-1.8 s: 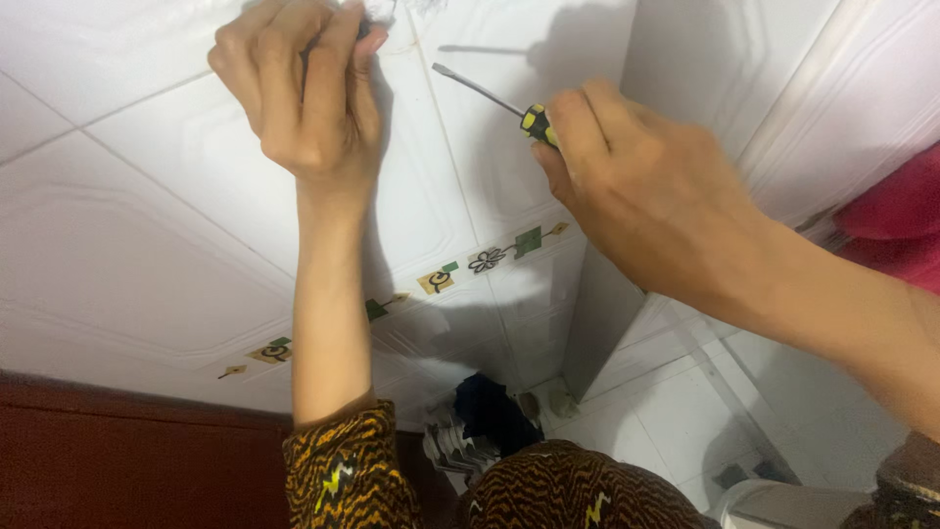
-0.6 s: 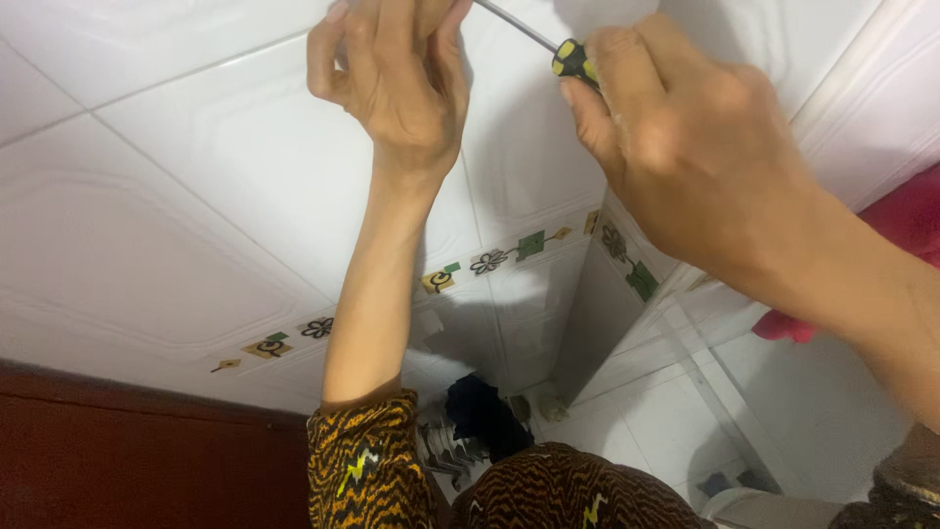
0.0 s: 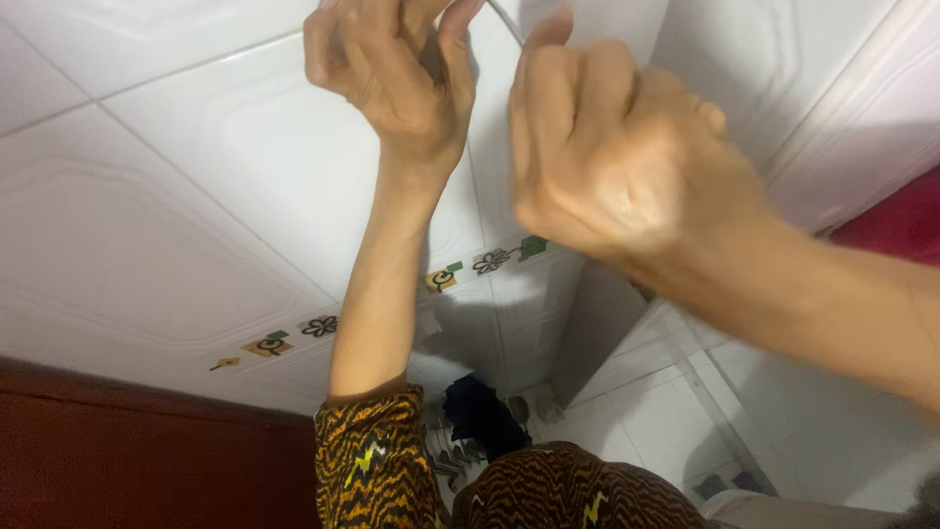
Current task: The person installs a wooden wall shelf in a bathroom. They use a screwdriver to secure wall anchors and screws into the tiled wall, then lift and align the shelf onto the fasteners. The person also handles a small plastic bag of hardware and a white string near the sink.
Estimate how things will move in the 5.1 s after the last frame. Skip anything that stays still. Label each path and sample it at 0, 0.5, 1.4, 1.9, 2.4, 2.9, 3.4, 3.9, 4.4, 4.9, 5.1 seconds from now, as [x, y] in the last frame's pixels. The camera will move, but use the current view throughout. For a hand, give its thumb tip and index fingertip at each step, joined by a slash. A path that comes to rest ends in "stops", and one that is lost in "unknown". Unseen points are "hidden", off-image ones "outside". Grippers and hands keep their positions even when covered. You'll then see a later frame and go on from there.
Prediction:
yellow and black screwdriver: [521, 44] [554, 40] [535, 29] [557, 41] [569, 45] [592, 32] [564, 34] [540, 15] [592, 88] [539, 78] [563, 57]
right hand: [607, 84]/[594, 20] [594, 69]/[632, 74] [569, 79]/[579, 75] [630, 59]/[603, 14] [615, 65]/[631, 22] [667, 63]/[672, 40] [581, 60]/[610, 42] [644, 41]/outside [574, 74]/[583, 53] [565, 122]/[564, 142] [575, 98]/[579, 111]

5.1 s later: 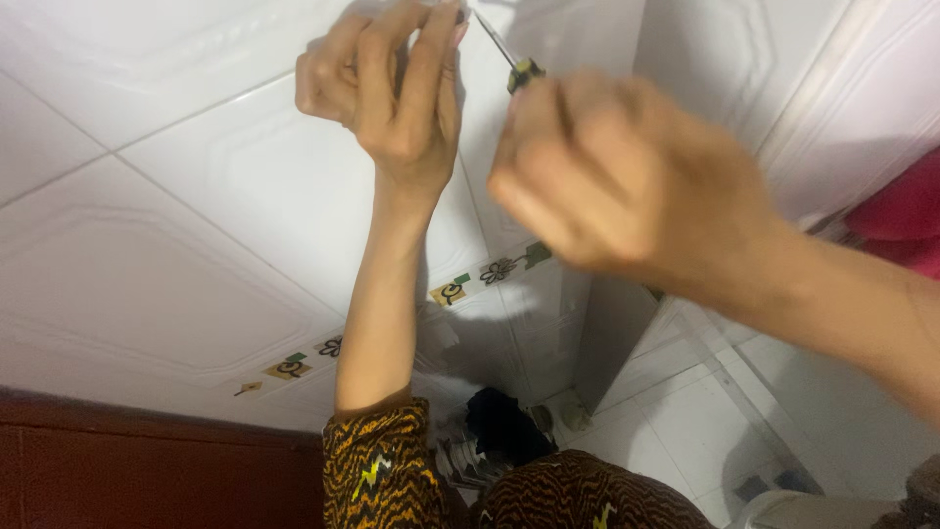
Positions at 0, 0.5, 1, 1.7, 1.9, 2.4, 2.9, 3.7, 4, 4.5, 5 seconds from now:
yellow and black screwdriver: [524, 76] [590, 101] [662, 137] [660, 186] [670, 183] [672, 189] [676, 203] [675, 219] [714, 280] [841, 512] outside
dark metal screw: [460, 16] [448, 18] [451, 19] [442, 19] [444, 18] [440, 14] [435, 10] hidden hidden [785, 480] outside
left hand: [466, 17]/[448, 6] [463, 19]/[441, 9] [458, 11]/outside [456, 3]/[437, 12] [467, 21]/outside [462, 12]/[434, 11] outside/[439, 33] [467, 92]/[469, 109] [628, 299]/[633, 313] [773, 495]/[786, 464] outside
right hand: [541, 112]/[545, 124] [632, 107]/[626, 94] [704, 166]/[692, 130] [684, 201]/[689, 172] [701, 205]/[700, 167] [692, 211]/[704, 183] [698, 227]/[707, 198] [696, 246]/[708, 210] [726, 297]/[744, 272] [813, 502]/[802, 494] outside

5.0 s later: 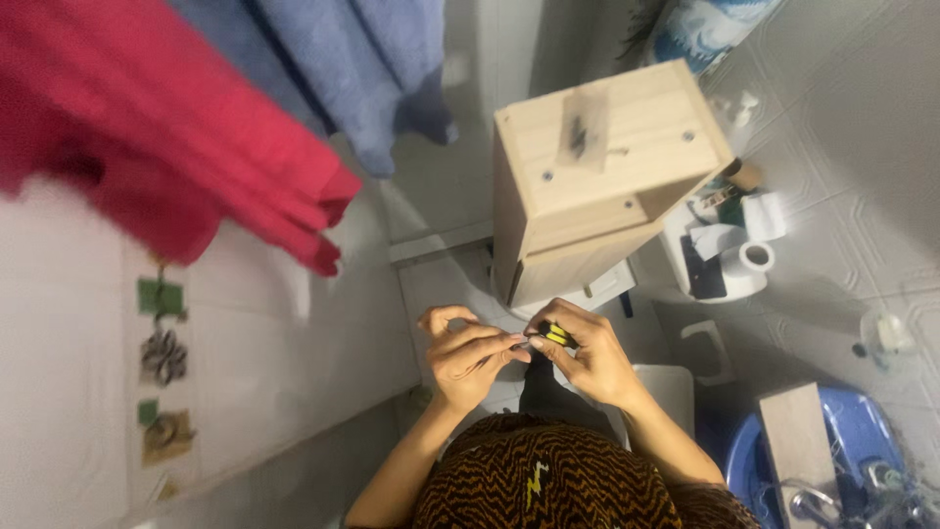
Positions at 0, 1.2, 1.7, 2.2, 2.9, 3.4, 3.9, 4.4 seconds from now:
yellow and black screwdriver: [549, 332] [652, 182] [634, 182] [640, 181] [636, 192] [642, 195] [636, 200] [633, 199]
dark metal screw: [524, 339] [621, 161] [615, 160] [610, 159] [590, 170] [597, 172] stops
left hand: [530, 353]/[517, 334] [576, 177]/[589, 162] [576, 182]/[594, 150] [565, 205]/[580, 163] [571, 194]/[583, 158] [568, 185]/[581, 156] [566, 186]/[581, 165] [560, 188]/[579, 165]
right hand: [530, 342]/[534, 332] [638, 182]/[643, 166] [641, 193]/[634, 156] [621, 177]/[631, 157] [600, 188]/[608, 167] [607, 191]/[612, 164] [606, 197]/[607, 173] [603, 195]/[604, 170]

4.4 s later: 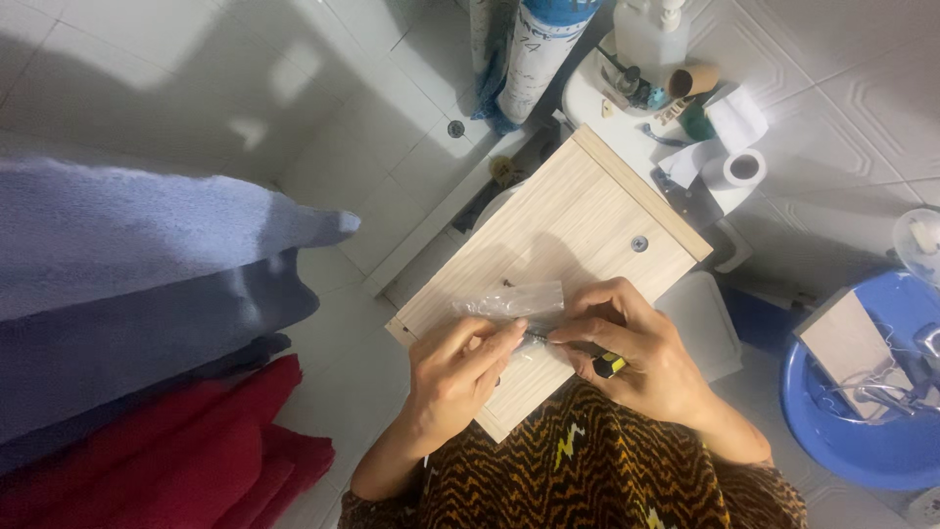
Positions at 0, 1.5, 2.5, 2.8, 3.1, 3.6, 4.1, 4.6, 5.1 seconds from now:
yellow and black screwdriver: [607, 364] [663, 387] outside outside outside outside outside outside outside
small clear plastic hardware bag: [514, 309] [509, 327] hidden hidden hidden hidden hidden hidden hidden
dark metal screw: [546, 339] hidden outside outside outside outside outside outside outside
left hand: [511, 348]/[520, 326] [532, 388]/[532, 383] outside outside outside unknown
right hand: [568, 360]/[555, 340] [603, 379]/[595, 360] outside outside outside outside outside outside outside

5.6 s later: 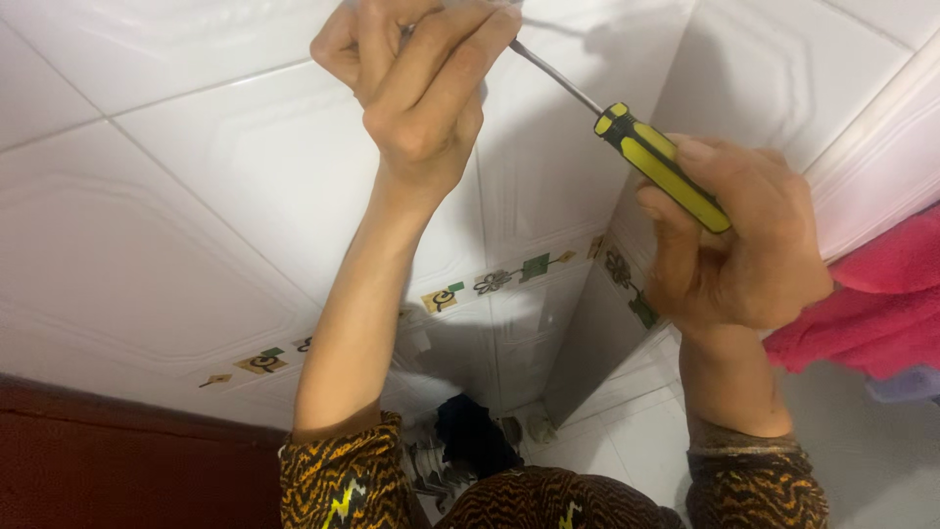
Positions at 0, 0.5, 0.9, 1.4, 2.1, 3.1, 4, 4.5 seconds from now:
yellow and black screwdriver: [618, 126] [614, 129] [554, 133] [606, 149] [586, 136] [567, 145] [569, 129] [579, 119]
dark metal screw: [514, 44] [512, 31] [507, 34] [501, 39] [500, 37] [498, 27] [497, 27] hidden
left hand: [496, 13]/[510, 8] [493, 15]/outside [511, 22]/[507, 15] [502, 6]/outside [513, 4]/outside [490, 9]/outside [501, 16]/outside [539, 56]/[519, 25]
right hand: [646, 177]/[707, 151] [635, 180]/[701, 157] [580, 191]/[630, 150] [625, 215]/[686, 175] [594, 216]/[639, 163] [585, 202]/[637, 147] [572, 210]/[605, 151] [579, 172]/[625, 133]

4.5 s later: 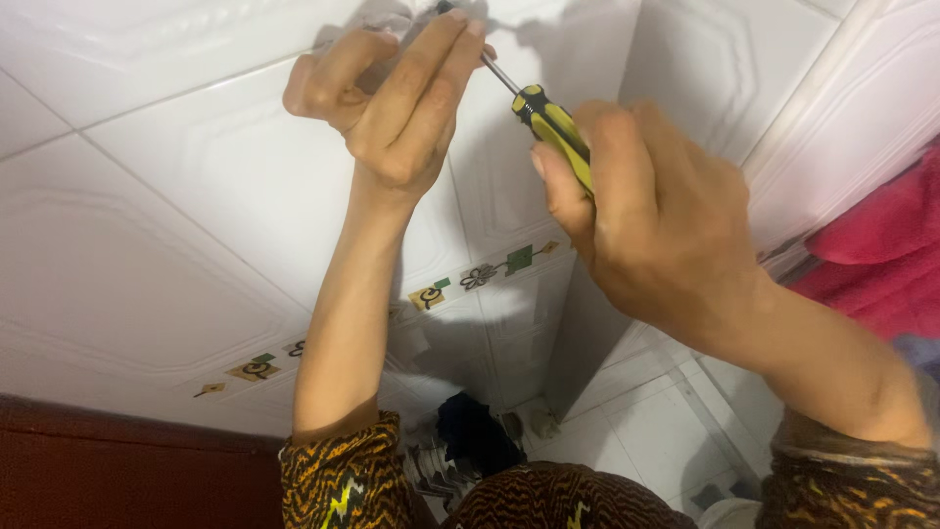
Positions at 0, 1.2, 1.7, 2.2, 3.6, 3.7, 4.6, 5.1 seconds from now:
yellow and black screwdriver: [533, 106] [524, 85] [520, 109] [537, 93] [528, 71] [535, 65] [549, 86] [555, 72]
left hand: [497, 49]/[475, 20] [494, 34]/[480, 8] [499, 40]/[482, 13] [474, 45]/[481, 19] [442, 66]/[367, 36] [442, 74]/[372, 49] [508, 65]/[555, 72] [510, 55]/[554, 54]
right hand: [539, 157]/[576, 116] [564, 156]/[599, 141] [565, 129]/[588, 146] [593, 125]/[627, 126] [636, 103]/[637, 106] [559, 113]/[615, 119] [611, 96]/[644, 115] [568, 124]/[628, 106]

